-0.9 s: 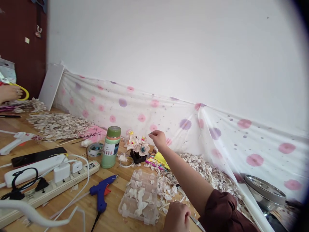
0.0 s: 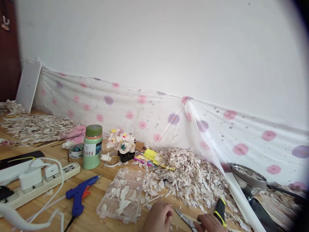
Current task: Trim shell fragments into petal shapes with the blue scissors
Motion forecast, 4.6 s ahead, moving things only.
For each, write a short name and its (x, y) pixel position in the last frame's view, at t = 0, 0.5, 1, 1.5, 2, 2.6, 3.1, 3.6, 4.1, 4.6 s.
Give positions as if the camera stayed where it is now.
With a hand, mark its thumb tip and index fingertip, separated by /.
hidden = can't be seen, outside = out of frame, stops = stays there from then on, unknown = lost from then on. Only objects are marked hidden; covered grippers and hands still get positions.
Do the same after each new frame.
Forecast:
blue-handled scissors: (189, 222) (189, 222) (189, 222) outside (202, 229) outside outside outside outside outside
white shell fragment: hidden hidden (183, 205) (183, 205) (187, 206) (207, 200) (205, 199) (199, 189) (195, 183) (197, 181)
left hand: (165, 221)/(171, 219) outside (163, 209)/(170, 212) (165, 219)/(165, 218) outside outside outside (185, 226)/(181, 228) (177, 215)/(173, 211) (177, 215)/(174, 211)

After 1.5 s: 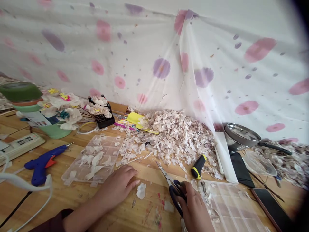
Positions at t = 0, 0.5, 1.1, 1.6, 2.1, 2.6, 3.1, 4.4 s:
blue-handled scissors: (173, 187) (168, 196) (164, 202) (165, 203) (170, 204) (156, 209) (154, 213) (153, 210)
white shell fragment: (141, 191) (143, 190) (158, 210) (160, 199) (151, 187) (145, 178) (150, 175) (145, 176)
left hand: (137, 180)/(139, 177) (138, 191)/(144, 192) (151, 208)/(149, 214) (153, 210)/(152, 206) (148, 194)/(147, 192) (141, 185)/(140, 179) stops
right hand: (180, 196)/(179, 185) (168, 219)/(163, 192) (156, 208)/(158, 201) (152, 215)/(160, 195) (158, 211)/(162, 191) outside/(152, 206) outside/(151, 218) outside/(152, 222)

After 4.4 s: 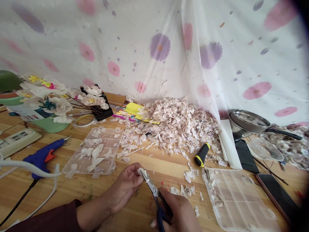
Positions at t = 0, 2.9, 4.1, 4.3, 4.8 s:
blue-handled scissors: (157, 198) (150, 203) (151, 204) (152, 202) (164, 196)
white shell fragment: (142, 173) (141, 172) (140, 171) (140, 171) (147, 178)
left hand: (144, 177)/(143, 172) (142, 175)/(138, 163) (142, 174)/(138, 162) (143, 175)/(138, 162) (148, 183)/(144, 167)
right hand: (150, 222)/(157, 209) (147, 230)/(140, 207) (144, 222)/(143, 214) (143, 220)/(143, 213) (155, 199)/(155, 190)

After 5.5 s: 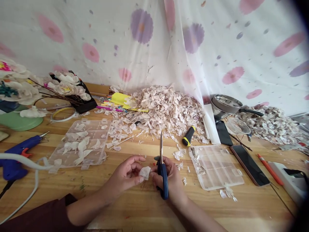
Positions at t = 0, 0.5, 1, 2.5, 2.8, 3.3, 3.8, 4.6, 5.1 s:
blue-handled scissors: (162, 168) (170, 159) (158, 166) (159, 171) (162, 167) (162, 170) (155, 175) (150, 178) (149, 178)
white shell fragment: (145, 173) (144, 171) (143, 165) (144, 175) (146, 175) (139, 172) (133, 162) stops
left hand: (146, 176)/(144, 160) (146, 174)/(144, 159) (144, 171)/(141, 157) (147, 176)/(145, 162) (146, 177)/(145, 163) (144, 174)/(142, 159) (135, 163)/(134, 147) (133, 160)/(132, 145) (133, 161)/(131, 146)
right hand: (150, 173)/(155, 159) (158, 160)/(163, 153) (145, 177)/(152, 159) (146, 184)/(150, 165) (152, 173)/(155, 162) (150, 181)/(154, 165) (147, 185)/(154, 177) (143, 191)/(148, 183) (144, 189)/(144, 184)

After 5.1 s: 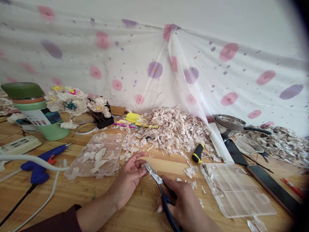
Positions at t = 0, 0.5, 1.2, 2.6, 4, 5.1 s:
blue-handled scissors: (163, 191) (163, 191) (174, 181) (170, 186) (162, 193) (163, 195)
white shell fragment: (147, 168) (147, 167) (150, 178) (156, 189) (149, 171) (144, 168)
left hand: (150, 166)/(146, 154) (149, 166)/(146, 154) (154, 175)/(153, 159) (159, 180)/(157, 167) (151, 168)/(147, 152) (147, 162)/(143, 151)
right hand: (159, 203)/(157, 198) (158, 202)/(158, 202) (163, 188)/(166, 180) (160, 197)/(163, 180) (155, 209)/(158, 202) (157, 217)/(163, 207)

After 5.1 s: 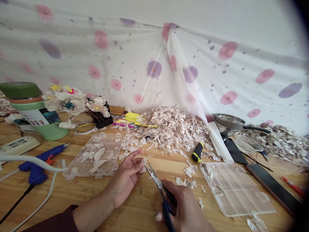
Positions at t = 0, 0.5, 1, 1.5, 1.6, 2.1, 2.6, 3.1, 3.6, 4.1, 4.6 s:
blue-handled scissors: (162, 194) (173, 192) (174, 189) (175, 187) (174, 189) (175, 189) (176, 190) (174, 191) (170, 193) (168, 198) (168, 195)
white shell fragment: (143, 168) (156, 187) (159, 190) (161, 185) (161, 186) (158, 192) (161, 187) (158, 183) (147, 172) stops
left hand: (146, 162)/(142, 150) (161, 185)/(156, 170) (157, 179)/(156, 168) (160, 198)/(158, 169) (159, 193)/(158, 170) (157, 192)/(157, 168) (156, 182)/(155, 163) (159, 186)/(159, 182) (150, 174)/(148, 169) (149, 175)/(148, 170) (148, 171)/(147, 170)
right hand: (157, 216)/(163, 207) (158, 198)/(163, 184) (159, 197)/(165, 182) (160, 191)/(166, 176) (159, 193)/(165, 179) (159, 198)/(165, 178) (161, 195)/(167, 179) (158, 196)/(164, 180) (164, 202)/(160, 190) (167, 210)/(157, 198) (172, 207)/(157, 200)

